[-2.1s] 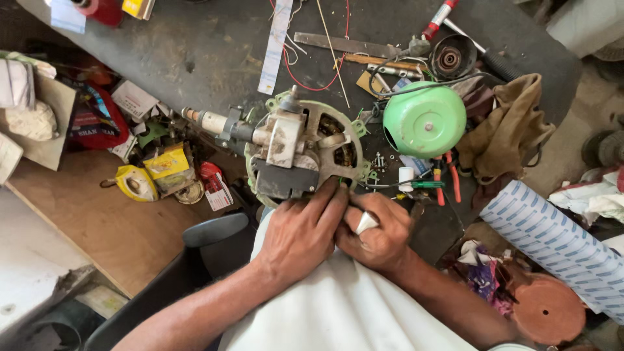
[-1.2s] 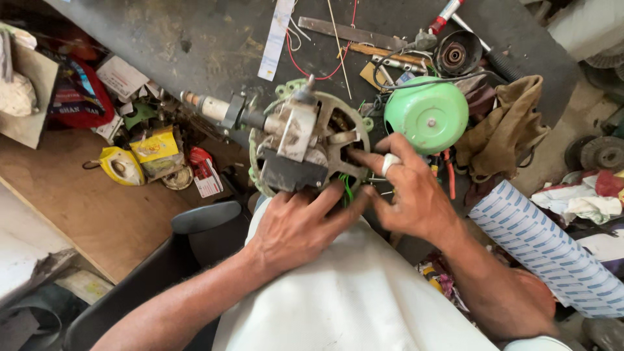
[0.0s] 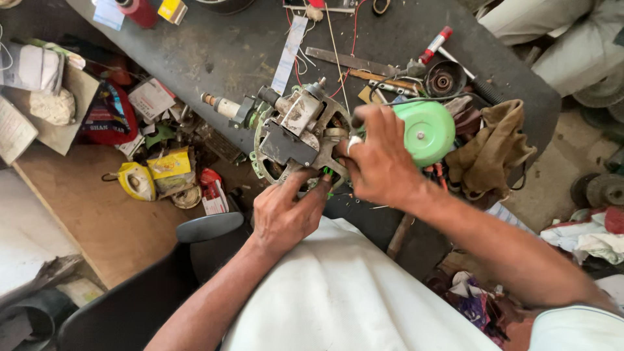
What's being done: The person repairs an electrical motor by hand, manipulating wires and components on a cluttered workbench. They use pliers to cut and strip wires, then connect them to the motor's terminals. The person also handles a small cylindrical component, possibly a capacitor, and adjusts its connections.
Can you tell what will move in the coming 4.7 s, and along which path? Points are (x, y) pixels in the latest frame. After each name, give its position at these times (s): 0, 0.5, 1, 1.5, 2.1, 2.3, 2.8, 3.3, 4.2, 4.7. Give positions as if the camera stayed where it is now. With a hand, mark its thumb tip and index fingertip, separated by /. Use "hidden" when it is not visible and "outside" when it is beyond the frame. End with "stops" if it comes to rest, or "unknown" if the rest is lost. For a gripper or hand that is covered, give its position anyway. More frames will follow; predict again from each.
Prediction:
fan motor with green and grey housing: (304, 139) (310, 139) (301, 136) (302, 132) (301, 133) (301, 131) (302, 134) (308, 137) (312, 137) (331, 130)
green motor lead wires: (328, 175) hidden hidden hidden (334, 161) (333, 157) (336, 160) (337, 164) (367, 159) (385, 156)
left hand: (322, 190)/(330, 180) (326, 190)/(326, 185) (315, 194)/(314, 193) (325, 191)/(323, 187) (324, 191)/(321, 185) (322, 187)/(321, 182) (324, 187)/(320, 186) (331, 203)/(319, 187) (325, 205)/(316, 179) (237, 133)/(226, 116)
right hand: (345, 164)/(343, 151) (350, 165)/(341, 153) (339, 160)/(332, 150) (348, 163)/(338, 152) (339, 170)/(339, 156) (349, 166)/(340, 151) (338, 168)/(341, 148) (336, 163)/(344, 158) (371, 173)/(371, 162) (382, 169)/(417, 148)

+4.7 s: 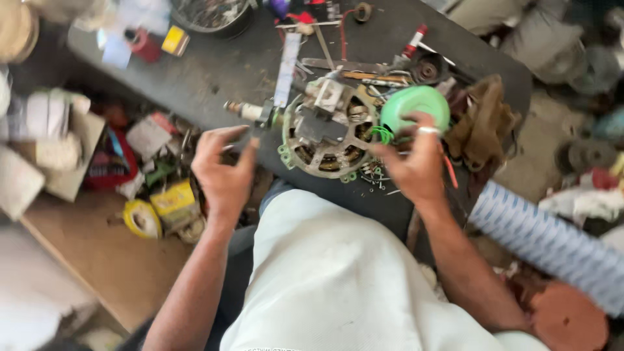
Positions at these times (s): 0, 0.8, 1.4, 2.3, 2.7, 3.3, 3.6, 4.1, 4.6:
fan motor with green and grey housing: (329, 128) (329, 128) (316, 134) (303, 133) (312, 132) (314, 136) (318, 130) stops
left hand: (253, 141)/(242, 128) (232, 131)/(234, 93) (261, 164)/(253, 146) (262, 168)/(261, 154) (271, 168)/(270, 157) (271, 173)/(270, 160) (268, 187)/(266, 174) (278, 201)/(276, 191) (275, 196)/(274, 184)
right hand: (379, 150)/(404, 125) (364, 188)/(379, 179) (325, 184)/(341, 166) (444, 183)/(449, 178) (376, 198)/(380, 191) (382, 173)/(378, 162) (390, 181)/(389, 172) (368, 194)/(373, 184) (369, 195)/(374, 190)

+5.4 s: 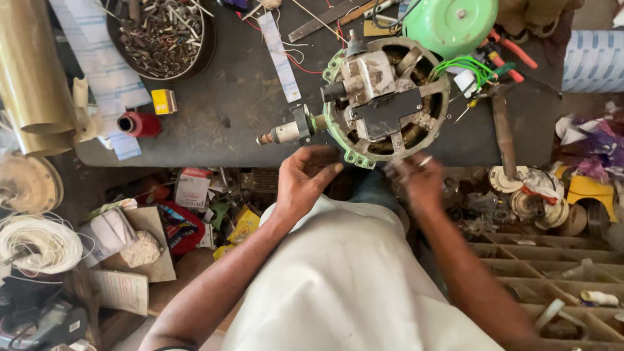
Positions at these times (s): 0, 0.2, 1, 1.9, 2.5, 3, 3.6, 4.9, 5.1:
fan motor with green and grey housing: (386, 101) (388, 99) (390, 95) (416, 97) (393, 92) (392, 97) (380, 78) (387, 75) (384, 65)
left hand: (338, 167)/(333, 151) (333, 164)/(328, 151) (348, 163)/(342, 146) (367, 157)/(368, 153) (342, 153)/(341, 145) (340, 148)/(347, 152) (341, 140)/(351, 143) (348, 134)/(352, 134) (346, 123)/(353, 124)
right hand: (397, 162)/(395, 159) (360, 168)/(359, 161) (370, 171)/(363, 151) (417, 170)/(408, 155) (445, 118)/(442, 110) (449, 123)/(456, 118) (347, 144)/(354, 136) (335, 153)/(353, 143) (340, 147)/(356, 132)

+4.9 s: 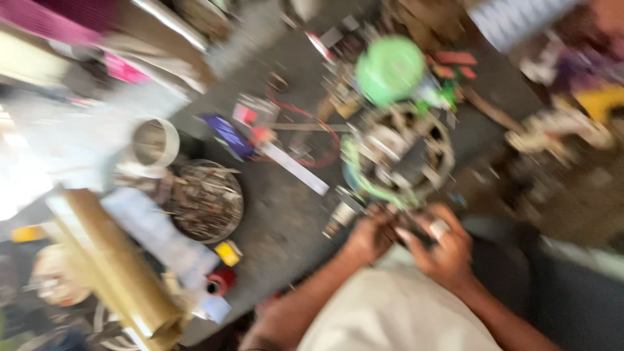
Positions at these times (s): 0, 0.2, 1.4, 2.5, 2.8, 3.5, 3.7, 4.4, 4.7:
fan motor with green and grey housing: (400, 156) (392, 149) (396, 156) (391, 151) (394, 149) (400, 140) (395, 138) (397, 169) (417, 170)
left hand: (391, 205)/(394, 203) (384, 198)/(389, 195) (378, 200)/(393, 198) (381, 195)/(397, 191) (385, 192)/(401, 189) (390, 192)/(408, 185) (387, 191)/(399, 189) (405, 216)/(397, 215) (428, 211)/(407, 207)
right hand: (401, 229)/(410, 214) (400, 222)/(405, 204) (392, 211)/(399, 203) (395, 205)/(402, 198) (394, 201)/(403, 194) (411, 201)/(419, 195) (458, 123)/(470, 121) (510, 115)/(476, 80) (501, 100)/(488, 83)

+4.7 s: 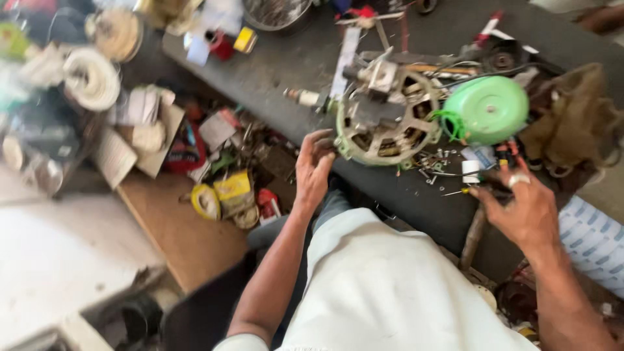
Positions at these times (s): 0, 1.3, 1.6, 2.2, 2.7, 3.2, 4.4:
fan motor with green and grey housing: (386, 114) (386, 114) (386, 114) (386, 114) (386, 114) (386, 114) (358, 122)
small metal bolt: hidden hidden hidden (485, 51) (341, 18) (337, 86) hidden
left hand: (331, 155)/(328, 134) (243, 115)/(258, 110) (282, 71)/(287, 62) (272, 80)/(302, 67) (329, 27)/(349, 3) (332, 83)/(339, 83) (404, 110)/(413, 115)
right hand: (473, 188)/(488, 169) (413, 189)/(421, 188) (424, 177)/(430, 173) (482, 64)/(486, 57) (346, 29)/(356, 9) (415, 116)/(423, 114) (451, 193)/(468, 205)

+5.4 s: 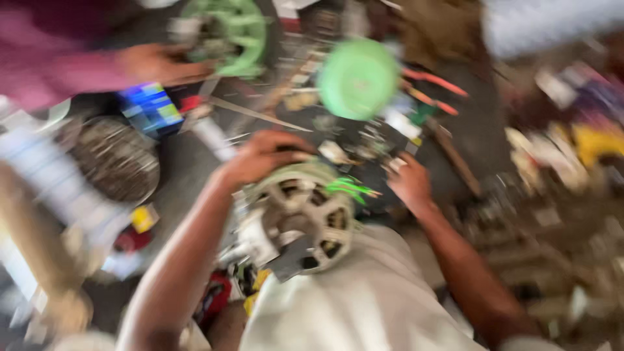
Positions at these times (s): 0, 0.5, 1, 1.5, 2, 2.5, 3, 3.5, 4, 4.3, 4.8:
fan motor with green and grey housing: (295, 216) (282, 222) (275, 225) (276, 225) (274, 226) (274, 226) (278, 225) (285, 221) (300, 218) (300, 211) (290, 210)
left hand: (304, 156)/(311, 148) (291, 162)/(302, 157) (287, 165)/(297, 158) (290, 162)/(298, 157) (288, 164)/(292, 150) (288, 164)/(294, 148) (291, 160)/(299, 147) (295, 155)/(302, 140) (305, 146)/(314, 133) (309, 142)/(315, 131) (299, 145)/(306, 136)
right hand: (386, 170)/(386, 162) (322, 165)/(319, 158) (296, 178)/(278, 173) (295, 177)/(283, 169) (292, 178)/(281, 164) (288, 176)/(283, 164) (296, 174)/(285, 164) (299, 173)/(295, 163) (309, 166)/(308, 157) (319, 160)/(308, 150) (313, 155)/(295, 150)

